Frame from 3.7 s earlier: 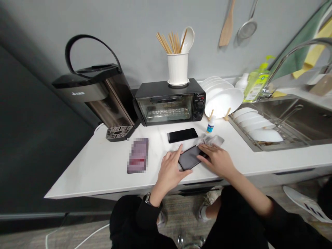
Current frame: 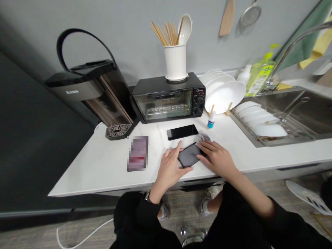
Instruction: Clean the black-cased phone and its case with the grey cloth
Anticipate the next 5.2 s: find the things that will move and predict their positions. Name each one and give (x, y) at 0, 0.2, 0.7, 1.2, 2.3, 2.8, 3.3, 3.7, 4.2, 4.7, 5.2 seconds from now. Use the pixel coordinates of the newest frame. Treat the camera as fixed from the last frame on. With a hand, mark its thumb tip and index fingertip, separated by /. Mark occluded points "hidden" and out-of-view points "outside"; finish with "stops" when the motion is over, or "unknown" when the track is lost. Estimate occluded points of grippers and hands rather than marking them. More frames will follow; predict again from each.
grey cloth: (203, 141) (190, 150) (186, 155) (195, 148) (203, 139) (192, 149) (187, 151) (199, 142) (197, 144) (190, 150) (190, 149)
right hand: (194, 161)/(191, 153) (192, 167)/(188, 159) (190, 173)/(185, 164) (192, 169)/(187, 160) (194, 158)/(192, 151) (193, 165)/(190, 157) (188, 168)/(184, 160) (191, 161)/(189, 153) (195, 158)/(195, 146) (186, 175)/(189, 154) (186, 168)/(191, 151)

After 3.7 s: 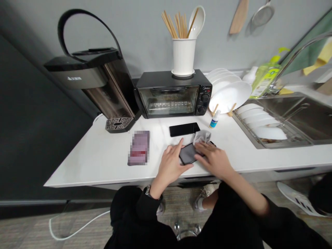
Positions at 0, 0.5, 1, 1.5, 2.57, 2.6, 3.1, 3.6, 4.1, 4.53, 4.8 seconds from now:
black-cased phone: (197, 151) (196, 149) (197, 150) (199, 150) (193, 148) (195, 147) (196, 146) (192, 148) (193, 146) (198, 144) (194, 145)
grey cloth: (202, 139) (200, 141) (192, 146) (192, 146) (200, 145) (204, 143) (172, 160) (203, 139) (193, 141) (186, 147) (188, 150)
left hand: (191, 164)/(184, 138) (191, 164)/(185, 137) (190, 164)/(184, 137) (190, 164)/(184, 138) (184, 157)/(184, 159) (185, 157)/(183, 158) (183, 158)/(183, 160) (184, 155)/(183, 159) stops
right hand: (193, 158)/(191, 149) (197, 155)/(197, 143) (188, 171)/(191, 150) (188, 165)/(193, 148) (189, 156)/(191, 140) (191, 153)/(195, 137) (179, 171)/(180, 146) (187, 154)/(193, 138) (185, 155)/(189, 139) (183, 161)/(185, 140) (185, 158)/(188, 137)

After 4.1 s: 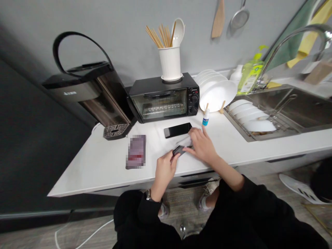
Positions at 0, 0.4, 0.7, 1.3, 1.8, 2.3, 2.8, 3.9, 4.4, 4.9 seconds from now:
grey cloth: (185, 142) (179, 147) (180, 150) (182, 150) (184, 142) (183, 148) (191, 138) stops
right hand: (178, 155)/(182, 140) (176, 161)/(178, 141) (178, 158)/(180, 138) (179, 160)/(180, 142) (178, 160)/(180, 139) (177, 162)/(179, 141) (183, 155)/(188, 134) (179, 163)/(181, 140) (178, 154)/(183, 136) (179, 155)/(182, 137)

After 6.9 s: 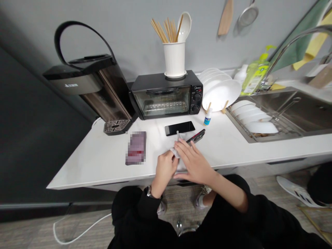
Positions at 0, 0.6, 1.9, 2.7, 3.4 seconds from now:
grey cloth: (179, 151) (190, 144) (178, 151) (179, 150) (192, 130)
right hand: (177, 166)/(179, 140) (179, 164)/(182, 138) (180, 151)/(180, 142) (181, 154)/(182, 140) (181, 144)/(186, 132)

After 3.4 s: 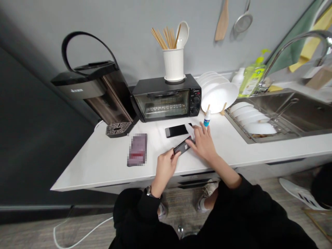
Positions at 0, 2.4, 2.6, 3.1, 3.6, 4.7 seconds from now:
black-cased phone: (187, 144) (188, 146) (188, 144) (190, 141) (189, 143) (196, 141)
grey cloth: (191, 131) (181, 145) (190, 133) (195, 131) (197, 131) (187, 143)
left hand: (179, 153)/(177, 157) (189, 147)/(191, 149) (190, 147)/(192, 151) (190, 147)/(191, 153) (190, 148)/(190, 147) (183, 152)/(185, 156)
right hand: (180, 146)/(185, 134) (191, 134)/(185, 133) (197, 133)/(191, 129) (183, 135)/(187, 134) (191, 125)/(195, 130) (182, 160)/(183, 141)

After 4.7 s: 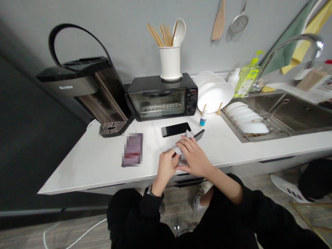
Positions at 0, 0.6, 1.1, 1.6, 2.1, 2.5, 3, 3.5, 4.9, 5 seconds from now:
black-cased phone: (192, 140) (193, 142) (189, 146) (188, 142) (189, 141) (187, 144) (190, 144) (189, 141) (181, 138) (183, 140)
grey cloth: (184, 142) (186, 143) (197, 139) (196, 138) (186, 138) (194, 138) (191, 136) (184, 138) (195, 135) (195, 122)
left hand: (180, 152)/(181, 156) (181, 152)/(182, 156) (182, 151)/(182, 155) (181, 151)/(182, 154) (181, 152)/(183, 156) (180, 152)/(182, 155) (182, 152)/(183, 155) (181, 150)/(181, 157) (186, 142)/(184, 142) (188, 144)/(186, 146)
right hand: (179, 160)/(180, 140) (178, 160)/(179, 142) (183, 155)/(188, 135) (180, 152)/(186, 134) (179, 157)/(180, 140) (183, 152)/(185, 135) (180, 154)/(185, 136) (176, 156)/(179, 139) (202, 135)/(194, 144) (202, 133)/(190, 136)

